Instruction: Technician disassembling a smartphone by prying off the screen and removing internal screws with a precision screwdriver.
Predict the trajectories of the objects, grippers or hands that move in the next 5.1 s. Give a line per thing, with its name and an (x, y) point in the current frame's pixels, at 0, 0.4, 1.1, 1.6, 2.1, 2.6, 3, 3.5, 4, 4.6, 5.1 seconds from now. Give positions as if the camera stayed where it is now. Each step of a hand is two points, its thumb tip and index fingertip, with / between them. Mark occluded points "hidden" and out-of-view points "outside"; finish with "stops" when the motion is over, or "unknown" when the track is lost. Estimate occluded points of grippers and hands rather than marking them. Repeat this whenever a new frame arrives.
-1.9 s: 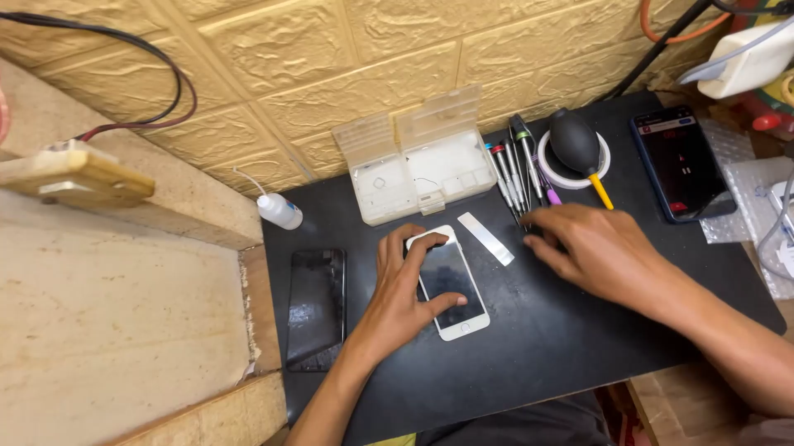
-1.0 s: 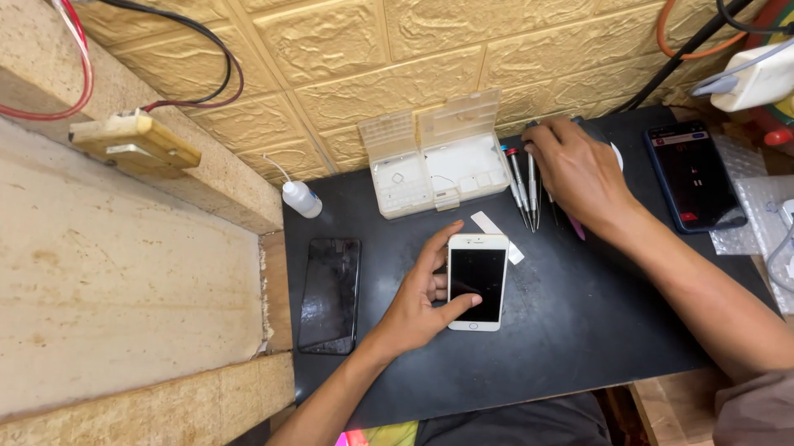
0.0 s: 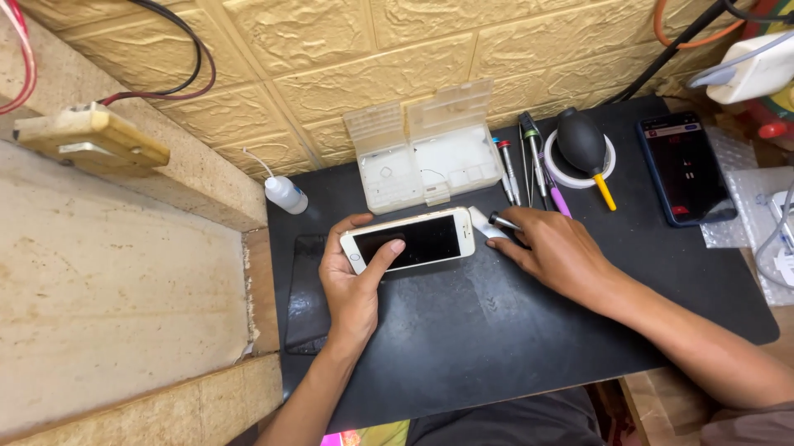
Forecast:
white smartphone: (408, 243) (417, 254) (435, 261) (451, 257) (451, 269) (452, 272) (442, 263) (446, 256) stops
flat metal pry strip: (486, 225) (531, 177) (518, 183) (517, 178) (517, 175) (523, 175) (528, 175) (547, 179) (556, 218) (521, 254) (497, 289)
black-capped silver screwdriver: (507, 224) (574, 177) (558, 183) (512, 167) (517, 141) (502, 157) stops
left hand: (399, 243)/(366, 215) (412, 253)/(385, 243) (462, 261)/(454, 250) (478, 262)/(477, 239) (473, 266)/(485, 259) (477, 267)/(486, 256) (460, 258)/(471, 248) (453, 252)/(470, 239) (440, 247)/(458, 235) (445, 249)/(460, 236) (447, 251)/(463, 239)
right hand: (500, 243)/(502, 226) (550, 192)/(553, 189) (568, 180)/(562, 162) (495, 199)/(534, 99) (521, 159)/(517, 126) (507, 188)/(500, 146) (544, 184)/(541, 174) (544, 179)/(543, 154) (541, 214)/(522, 194) (488, 259)/(491, 246) (490, 258)/(475, 253)

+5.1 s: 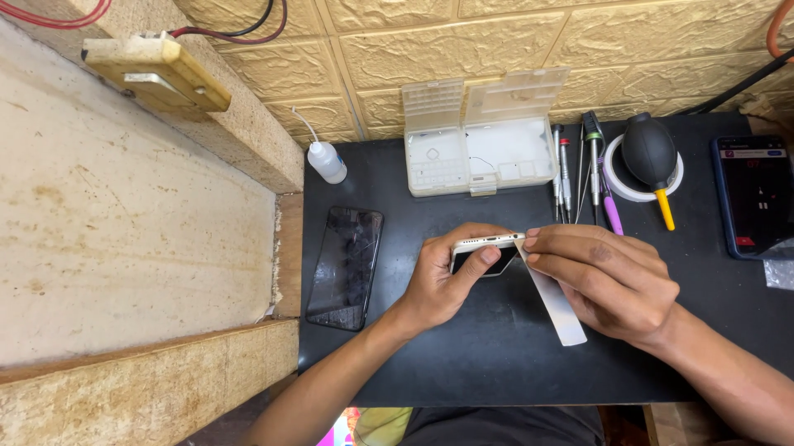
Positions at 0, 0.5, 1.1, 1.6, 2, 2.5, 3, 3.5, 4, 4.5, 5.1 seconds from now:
white smartphone: (485, 253) (488, 253) (488, 258) (500, 257) (504, 256) (522, 255) (525, 257) (531, 260) stops
flat metal pry strip: (553, 299) (564, 296) (584, 253) (573, 231) (583, 217) (583, 213) (595, 225) (593, 224) (595, 234) (601, 279) (595, 292)
left hand: (495, 248)/(511, 238) (497, 251)/(512, 240) (506, 256)/(483, 213) (528, 263)/(505, 234) (539, 272)/(510, 242) (560, 281)/(524, 244) (566, 290)/(529, 247) (572, 294)/(533, 250) (547, 287)/(534, 250) (555, 260)/(534, 257) (546, 252)/(539, 256)
right hand: (549, 264)/(531, 256) (541, 260)/(535, 251) (536, 254)/(528, 245) (533, 256)/(538, 250) (535, 252)/(537, 246) (536, 252)/(534, 247) (543, 257)/(541, 247) (543, 258)/(542, 251) (541, 262)/(542, 248) (540, 272)/(551, 267) (531, 273)/(545, 276)

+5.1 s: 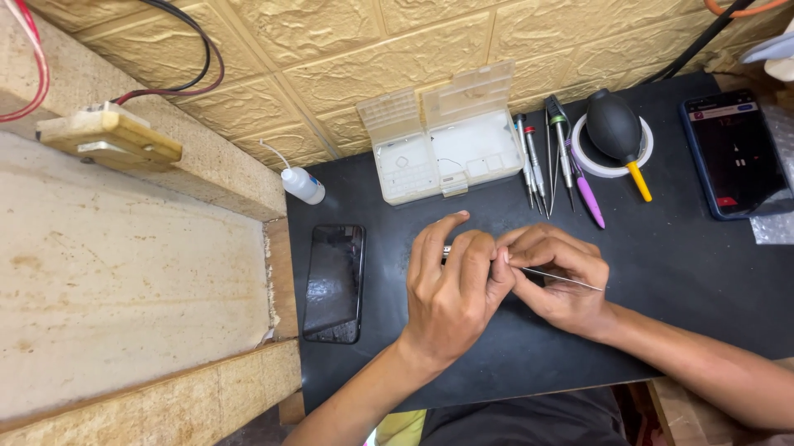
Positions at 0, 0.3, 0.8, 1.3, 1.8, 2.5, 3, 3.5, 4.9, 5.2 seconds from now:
white smartphone: (484, 260) (479, 263) (484, 267) (492, 271) (468, 269) (443, 273) (439, 271) (421, 256) stops
flat metal pry strip: (558, 278) (551, 287) (547, 294) (526, 292) (598, 270) (471, 234) (433, 230) (459, 230) (473, 203) (464, 200)
left hand: (497, 246)/(493, 251) (498, 249)/(493, 249) (499, 250)/(494, 254) (500, 252)/(494, 266) (508, 259)/(459, 254) (502, 263)/(435, 252) (494, 263)/(407, 224) (426, 266)/(421, 194) (452, 254)/(391, 233) (451, 255)/(390, 232)
right hand: (496, 267)/(510, 268) (490, 270)/(510, 281) (488, 277)/(514, 286) (490, 286)/(510, 291) (527, 285)/(517, 267) (452, 267)/(447, 255) (436, 262)/(450, 256) (437, 247)/(440, 235) (438, 244)/(434, 239) (430, 243)/(429, 229)

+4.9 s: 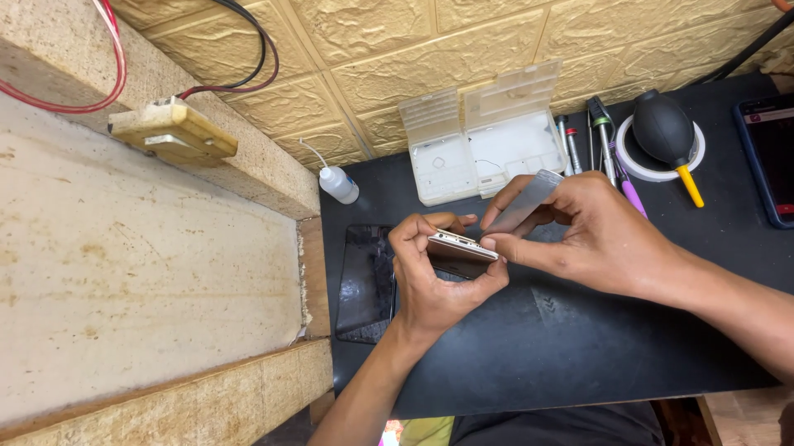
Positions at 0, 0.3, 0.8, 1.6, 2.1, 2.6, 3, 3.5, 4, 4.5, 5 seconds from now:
white smartphone: (463, 254) (460, 253) (455, 254) (454, 250) (455, 249) (455, 249) (455, 252) (457, 250) (456, 251) (458, 252) (485, 303)
flat metal pry strip: (524, 203) (514, 200) (502, 202) (548, 242) (545, 242) (540, 256) (532, 254) (539, 251) (616, 149) (585, 145) (574, 166)
left hand: (496, 256)/(436, 232) (495, 257)/(435, 231) (491, 251)/(436, 232) (495, 248)/(436, 232) (495, 250)/(436, 231) (494, 250)/(435, 232) (494, 253)/(437, 232) (492, 255)/(439, 225) (496, 257)/(444, 226) (508, 257)/(449, 225) (499, 273)/(490, 237)
right hand: (486, 245)/(481, 239) (478, 243)/(476, 229) (476, 244)/(471, 231) (493, 253)/(503, 244) (497, 255)/(505, 246) (494, 254)/(499, 253) (493, 250)/(498, 251) (496, 260)/(497, 246) (588, 201)/(586, 191) (587, 177)/(600, 150) (523, 322)/(494, 323)

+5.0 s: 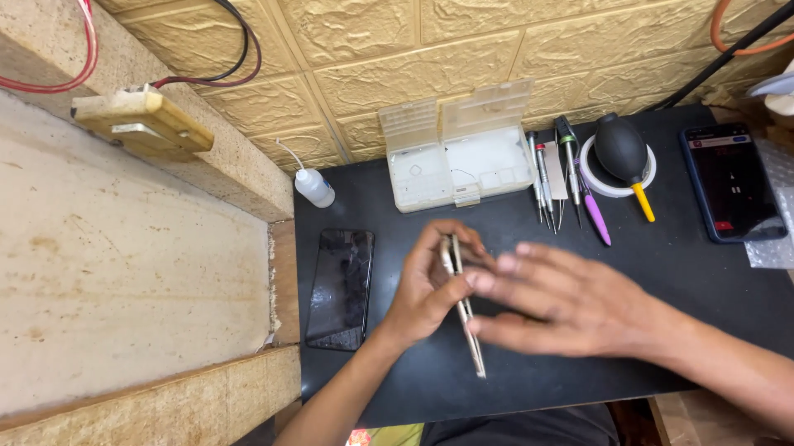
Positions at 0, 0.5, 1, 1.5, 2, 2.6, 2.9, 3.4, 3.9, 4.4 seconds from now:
white smartphone: (463, 306) (476, 348) (484, 279) (481, 271) stops
red-capped silver screwdriver: (546, 183) (546, 183) (546, 183) (546, 183) (546, 183) (546, 183) (546, 183) (546, 183) (546, 188) (553, 211)
left hand: (477, 276)/(469, 241) (506, 277)/(523, 294) (476, 279)/(469, 228) (457, 307)/(454, 248) (466, 304)/(457, 246) (452, 309)/(441, 255) (444, 309)/(428, 265) (436, 313)/(433, 252) (433, 314)/(430, 254) (439, 310)/(433, 258)
right hand: (498, 325)/(471, 325) (504, 340)/(466, 324) (497, 304)/(481, 250) (490, 297)/(475, 243) (514, 295)/(490, 234) (506, 313)/(478, 226) (563, 158)/(566, 131) (545, 179)/(541, 151) (545, 159)/(539, 147) (571, 194)/(568, 178)

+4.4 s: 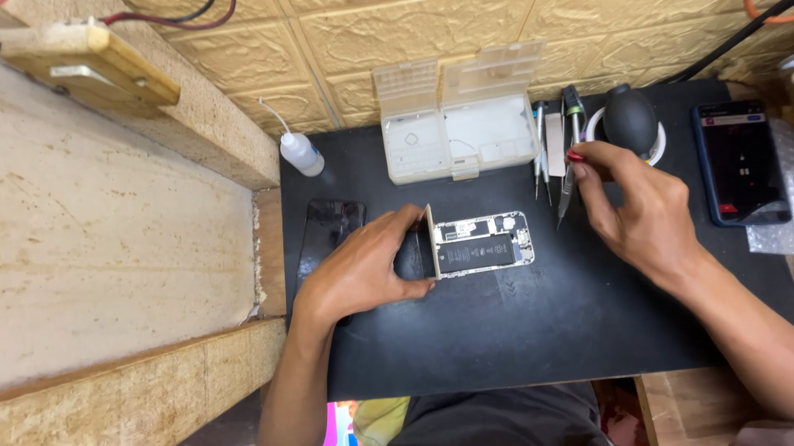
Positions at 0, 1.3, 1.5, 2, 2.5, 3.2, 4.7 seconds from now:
red-capped silver screwdriver: (568, 186) (509, 206) (502, 204) (496, 208) (504, 206) (526, 167) (508, 190)
right hand: (581, 168)/(580, 150) (503, 222)/(528, 192) (497, 221)/(519, 186) (498, 232)/(525, 187) (508, 224)/(535, 187) (520, 202)/(588, 128) (506, 210)/(534, 164)

